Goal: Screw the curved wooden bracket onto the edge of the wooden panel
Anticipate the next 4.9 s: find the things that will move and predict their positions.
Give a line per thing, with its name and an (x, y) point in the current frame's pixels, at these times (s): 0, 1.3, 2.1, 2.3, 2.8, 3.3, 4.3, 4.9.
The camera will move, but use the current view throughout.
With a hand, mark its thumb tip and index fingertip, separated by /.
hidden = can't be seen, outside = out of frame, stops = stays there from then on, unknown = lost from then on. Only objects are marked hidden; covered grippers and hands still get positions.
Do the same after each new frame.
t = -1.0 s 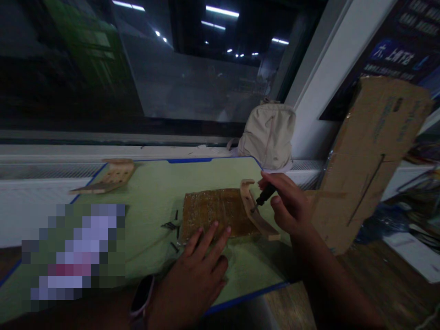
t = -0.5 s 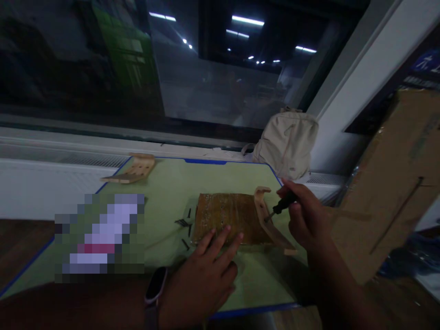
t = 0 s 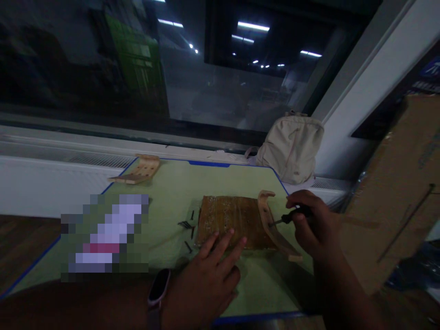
right hand: (293, 212)/(288, 203) (298, 211)/(289, 186) (289, 203)/(289, 191) (299, 209)/(288, 187) (296, 207)/(288, 191) (300, 213)/(295, 201) (299, 212)/(288, 194) (303, 212)/(285, 189)

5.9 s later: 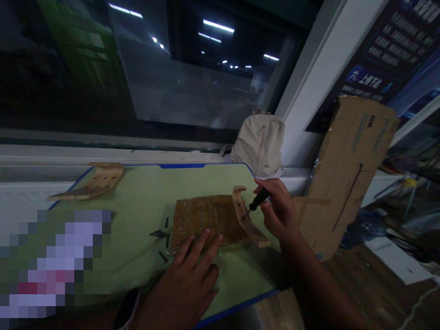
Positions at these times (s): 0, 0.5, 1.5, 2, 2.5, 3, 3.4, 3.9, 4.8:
right hand: (260, 200)/(254, 181) (255, 201)/(256, 189) (257, 195)/(259, 186) (259, 192)/(265, 187) (260, 192)/(264, 186) (256, 196)/(261, 189) (257, 197)/(254, 187) (253, 209)/(256, 198) (257, 198)/(261, 191)

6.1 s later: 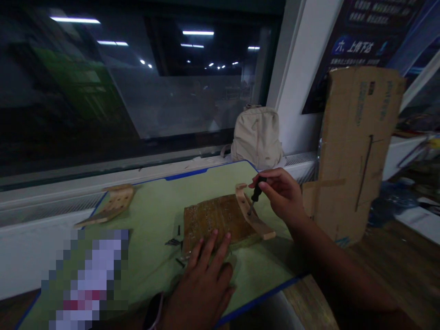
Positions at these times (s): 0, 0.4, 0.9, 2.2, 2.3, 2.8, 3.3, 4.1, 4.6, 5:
right hand: (259, 184)/(262, 179) (261, 192)/(258, 186) (260, 194)/(259, 186) (257, 186)/(267, 180) (258, 190)/(264, 181) (257, 190)/(259, 180) (260, 189)/(264, 185) (262, 189)/(260, 185) (256, 190)/(248, 178) (256, 196)/(249, 181)

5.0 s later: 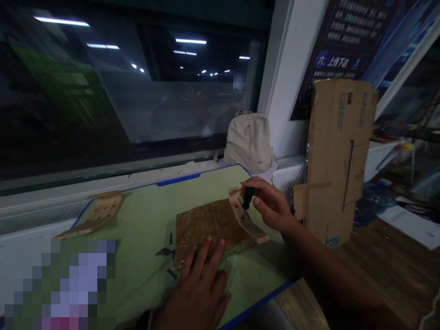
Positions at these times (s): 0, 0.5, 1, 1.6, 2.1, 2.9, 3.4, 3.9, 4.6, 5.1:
right hand: (248, 200)/(241, 186) (245, 209)/(241, 192) (242, 201)/(247, 185) (249, 192)/(249, 182) (249, 192)/(251, 181) (252, 196)/(248, 187) (252, 203)/(245, 192) (251, 196)/(249, 187) (251, 198)/(248, 185) (253, 194)/(246, 178)

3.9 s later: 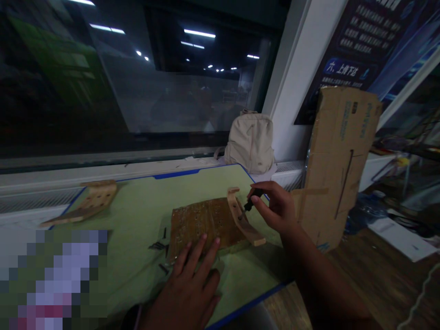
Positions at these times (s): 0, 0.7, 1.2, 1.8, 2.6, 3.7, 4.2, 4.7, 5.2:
right hand: (251, 197)/(249, 188) (251, 199)/(249, 186) (253, 195)/(247, 179) (251, 199)/(248, 185) (250, 201)/(254, 191) (249, 202)/(246, 192) stops

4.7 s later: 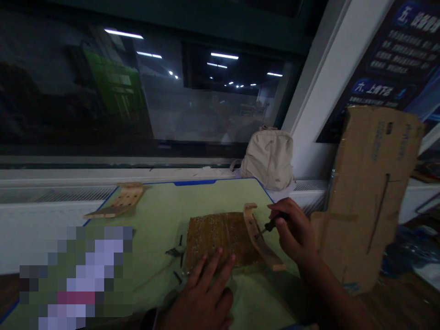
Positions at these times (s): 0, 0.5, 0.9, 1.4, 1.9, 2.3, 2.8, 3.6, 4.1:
right hand: (277, 217)/(267, 209) (263, 216)/(268, 208) (273, 215)/(267, 199) (275, 219)/(267, 202) (276, 218)/(272, 210) (277, 219)/(274, 211) (281, 219)/(281, 215) (272, 218)/(278, 211) (270, 219)/(271, 209)

